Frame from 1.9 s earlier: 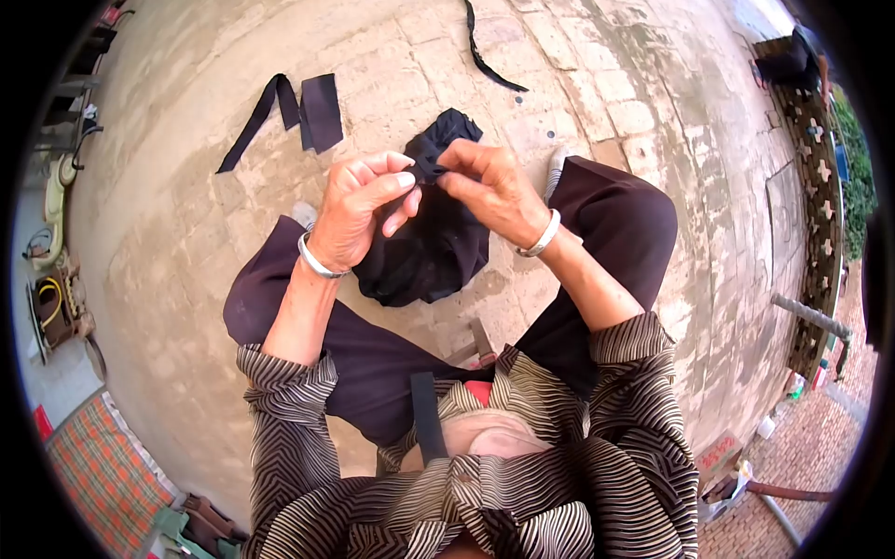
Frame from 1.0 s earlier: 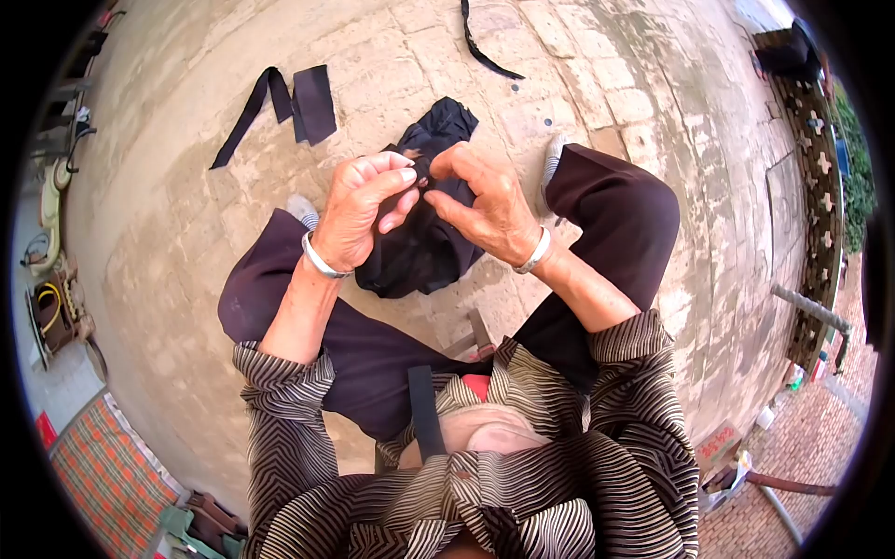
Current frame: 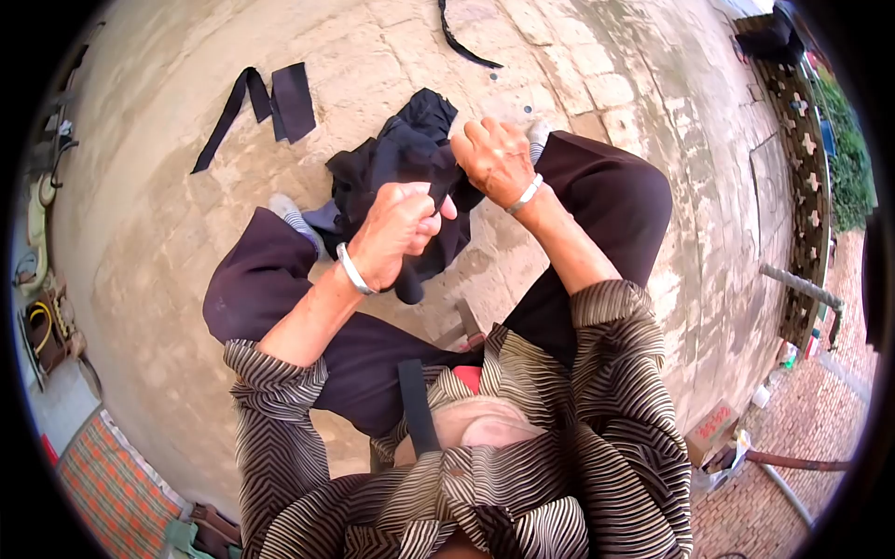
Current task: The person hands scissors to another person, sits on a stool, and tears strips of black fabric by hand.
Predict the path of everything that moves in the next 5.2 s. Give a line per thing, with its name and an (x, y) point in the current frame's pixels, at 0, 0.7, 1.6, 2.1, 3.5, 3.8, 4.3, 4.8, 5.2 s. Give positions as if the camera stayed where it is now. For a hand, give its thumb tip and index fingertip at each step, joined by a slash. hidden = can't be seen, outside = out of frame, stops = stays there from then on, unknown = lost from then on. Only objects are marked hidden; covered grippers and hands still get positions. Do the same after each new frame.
large black fabric piece: (413, 196) (501, 113) (346, 204) (368, 219) (474, 183) (410, 170) (395, 153) (388, 170) (393, 211)
wide black fabric strip: hidden hidden hidden (328, 140) (306, 121) stops
left hand: (435, 204)/(447, 217) (357, 150)/(379, 161) (293, 136)/(318, 123) (306, 134)/(321, 121) (448, 173)/(450, 146) (372, 123)/(389, 128) (347, 147)/(347, 132) (357, 133)/(370, 138) (386, 148)/(387, 175)
right hand: (460, 152)/(471, 152) (510, 77)/(509, 65) (383, 216)/(394, 147) (401, 183)/(403, 174) (489, 138)/(453, 114) (479, 138)/(478, 136) (494, 107)/(498, 117) (473, 123)/(469, 118) (404, 166)/(402, 150)

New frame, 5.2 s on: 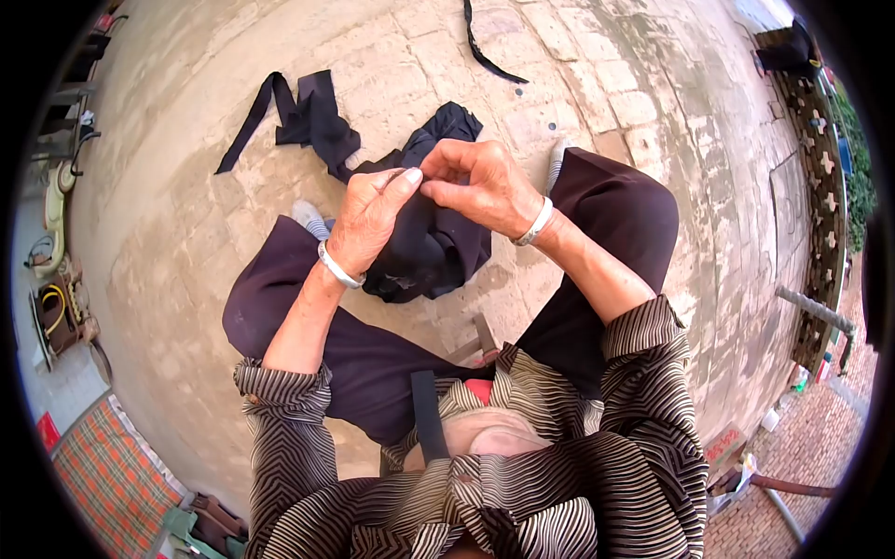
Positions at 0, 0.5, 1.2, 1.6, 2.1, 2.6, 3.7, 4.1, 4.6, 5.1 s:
large black fabric piece: (417, 235) (408, 230) (408, 231) (408, 225) (449, 246) (449, 255) (430, 249) (426, 251) (440, 228) (430, 242)
thin black fabric strip: hidden hidden hidden hidden hidden hidden hidden hidden (468, 146) (430, 183)
left hand: (412, 172)/(412, 198) (396, 175)/(404, 181) (396, 168)/(404, 168) (394, 171)/(401, 175) (408, 179)/(412, 183) (398, 169)/(410, 176) (423, 197)/(434, 189) (424, 205)/(431, 199) (408, 215)/(413, 222) (428, 210)/(427, 212)
right hand: (429, 190)/(427, 174) (433, 212)/(429, 207) (434, 197)/(431, 187) (452, 160)/(454, 172) (439, 190)/(437, 195) (451, 172)/(454, 170) (453, 180)/(449, 174) (448, 172)/(449, 167) (487, 125)/(477, 135) (474, 130)/(462, 131)

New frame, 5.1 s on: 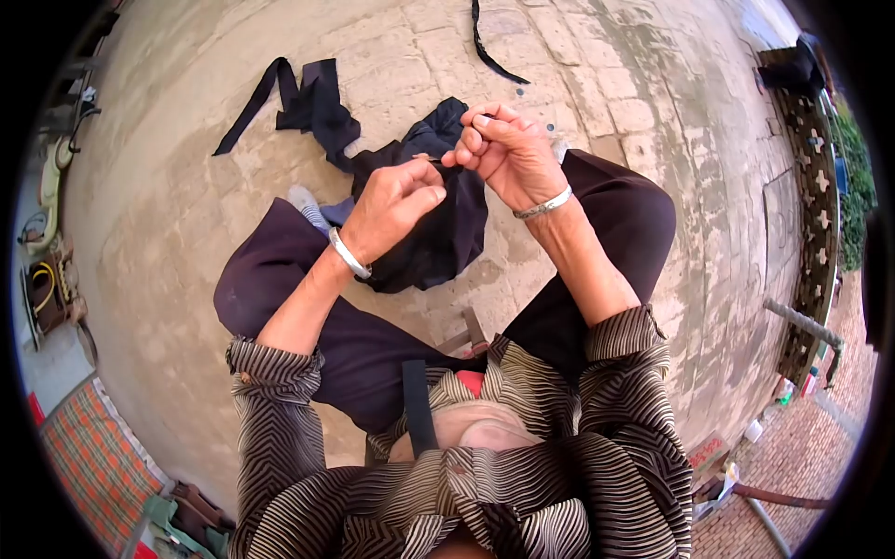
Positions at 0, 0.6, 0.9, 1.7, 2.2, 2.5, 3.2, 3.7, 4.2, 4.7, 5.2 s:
large black fabric piece: (431, 224) (409, 245) (396, 290) (358, 239) (381, 222) (384, 236) (406, 201) (409, 192) (422, 204) (425, 225) (431, 230)
thin black fabric strip: (438, 161) (528, 194) (589, 221) (702, 151) (484, 131) stops
left hand: (431, 192)/(429, 195) (411, 317)/(408, 316) (299, 267)/(295, 267) (296, 221)/(317, 220) (315, 187)/(364, 156) (320, 203)/(369, 190) (346, 199)/(351, 183) (363, 172)/(364, 166) (388, 198)/(387, 187) (420, 202)/(423, 197) (434, 196)/(434, 187)
right hand: (481, 116)/(469, 117) (484, 326)/(470, 327) (645, 210)/(641, 200) (689, 153)/(689, 134) (566, 115)/(572, 69) (416, 211)/(384, 177) (520, 159)/(522, 148) (507, 162)/(502, 143) (501, 177)/(491, 147) (458, 192)/(444, 155) (448, 175)/(446, 158)

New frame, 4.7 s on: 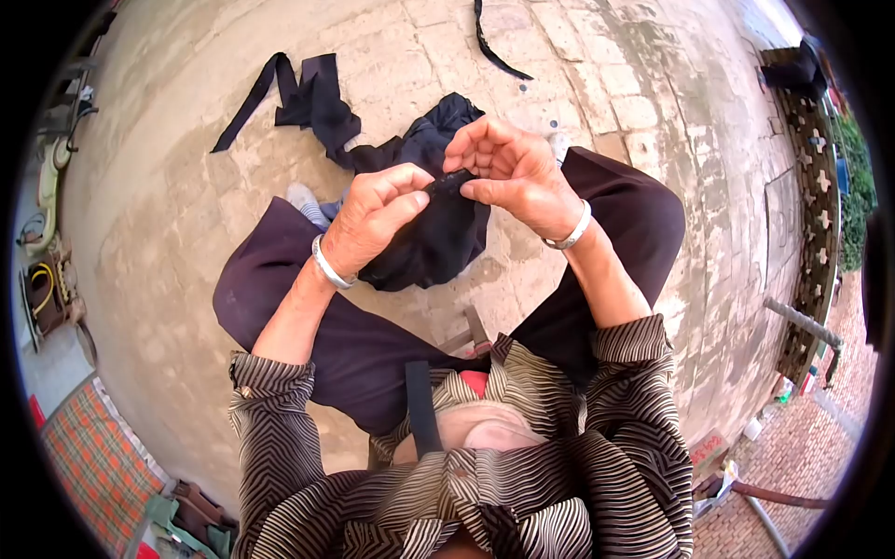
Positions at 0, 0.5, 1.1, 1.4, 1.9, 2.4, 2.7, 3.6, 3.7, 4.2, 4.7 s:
large black fabric piece: (431, 226) (438, 232) (434, 225) (433, 233) (426, 236) (419, 246) (429, 210) (513, 162) (534, 145) (551, 166) (418, 202)
left hand: (426, 202)/(429, 197) (441, 196)/(441, 187) (427, 184)/(423, 173) (419, 177)/(418, 161) (409, 187)/(415, 178) (409, 187)/(414, 186) (408, 175)/(410, 165) (447, 232)/(451, 217) (438, 224)/(443, 213) (422, 217)/(429, 214) (366, 155)/(398, 151)
right hand: (465, 192)/(451, 153) (455, 175)/(453, 157) (441, 189)/(443, 180) (442, 190)/(439, 180) (437, 193)/(442, 188) (430, 200)/(443, 202) (445, 185)/(444, 192) (575, 116)/(556, 102) (623, 102)/(597, 79) (710, 112)/(707, 103) (578, 102)/(586, 79)

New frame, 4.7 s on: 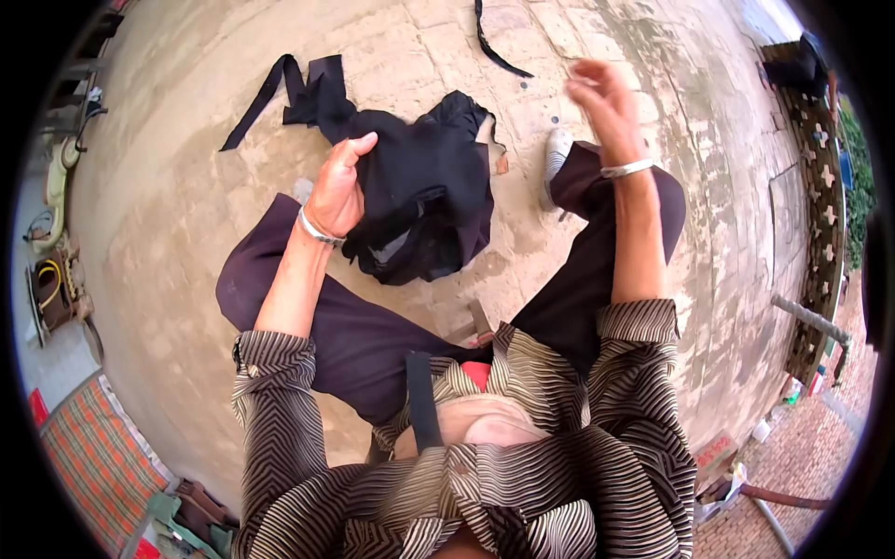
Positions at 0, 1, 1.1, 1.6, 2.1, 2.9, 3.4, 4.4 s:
large black fabric piece: (417, 182) (408, 171) (433, 160) (466, 165) (468, 169) (433, 226) stops
left hand: (367, 137)/(398, 134) (363, 144)/(374, 116) (362, 138)/(376, 107) (376, 140)/(398, 125) (384, 150)/(408, 141) (410, 191)/(435, 126) (424, 223)/(431, 126) (435, 226)/(427, 128)
right hand: (568, 84)/(576, 64) (461, 156)/(457, 149) (490, 134)/(480, 128) (506, 113)/(497, 111) (503, 116)/(504, 118) (413, 175)/(410, 155) (413, 160)/(410, 163) (418, 157)/(422, 171)

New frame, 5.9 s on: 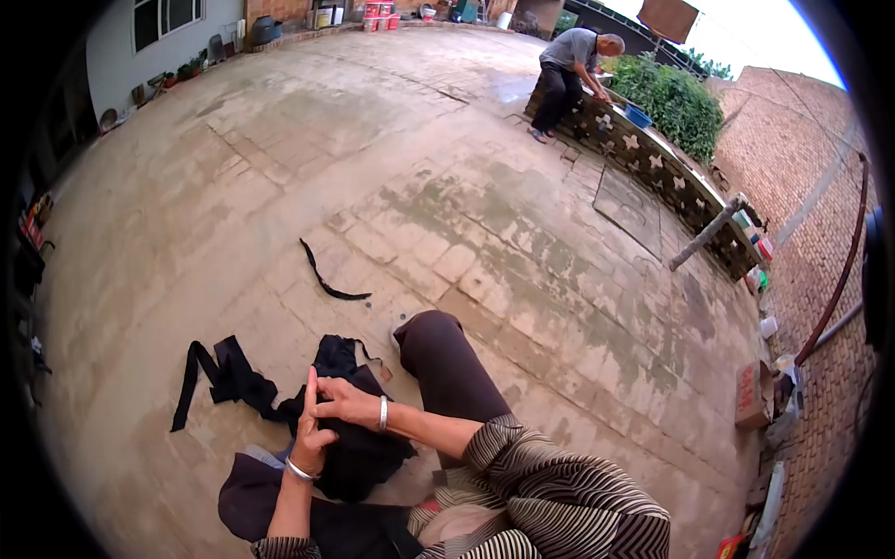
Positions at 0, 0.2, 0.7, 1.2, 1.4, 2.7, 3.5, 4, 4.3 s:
large black fabric piece: (357, 450) (354, 446) (341, 429) (329, 388) (319, 398) (310, 392) (316, 384) (320, 384) (325, 382)
left hand: (333, 438)/(316, 372) (341, 437)/(309, 372) (332, 412)/(304, 361) (322, 400)/(317, 386) (318, 397)/(304, 376) (282, 384)/(287, 412) (268, 385)/(282, 384) (293, 399)/(294, 380) (302, 407)/(291, 410)
right hand: (308, 406)/(314, 405) (304, 396)/(312, 404) (318, 382)/(315, 376) (328, 347)/(324, 336) (326, 359)/(320, 349) (322, 373)/(342, 385) (347, 330)/(337, 333) (351, 323)/(343, 328) (352, 322)/(347, 328)

